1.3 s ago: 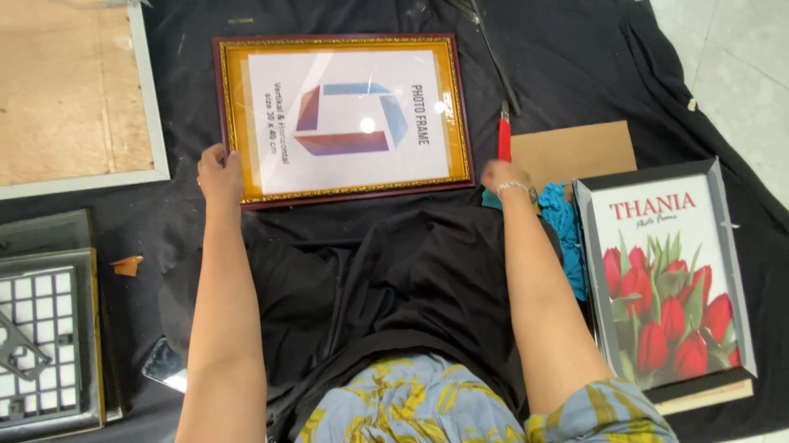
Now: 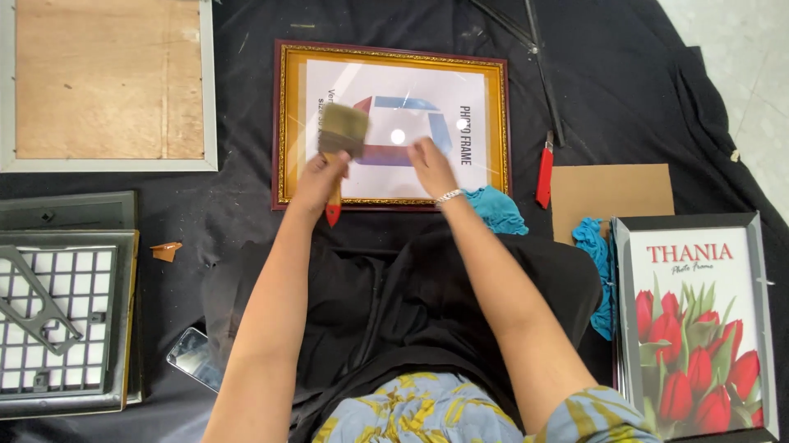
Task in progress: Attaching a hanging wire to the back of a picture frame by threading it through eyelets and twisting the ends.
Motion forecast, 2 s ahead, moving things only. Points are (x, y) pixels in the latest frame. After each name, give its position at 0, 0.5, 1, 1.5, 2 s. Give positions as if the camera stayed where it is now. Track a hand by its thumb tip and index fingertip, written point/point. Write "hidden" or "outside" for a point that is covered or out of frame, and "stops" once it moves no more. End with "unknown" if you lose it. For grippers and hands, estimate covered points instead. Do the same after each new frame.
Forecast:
paintbrush with red-tipped wooden handle: (339, 150) (304, 133) (307, 136) (312, 142) (368, 172)
crumpled light turquoise cloth: (496, 210) (480, 214) (555, 209) stops
left hand: (349, 152)/(346, 171) (304, 132)/(307, 146) (310, 139)/(299, 135) (309, 142)/(309, 151) (300, 159)/(291, 134)
right hand: (407, 146)/(411, 147) (477, 203)/(489, 192) (501, 190)/(515, 176) (321, 144)/(326, 138) (376, 162)/(376, 157)

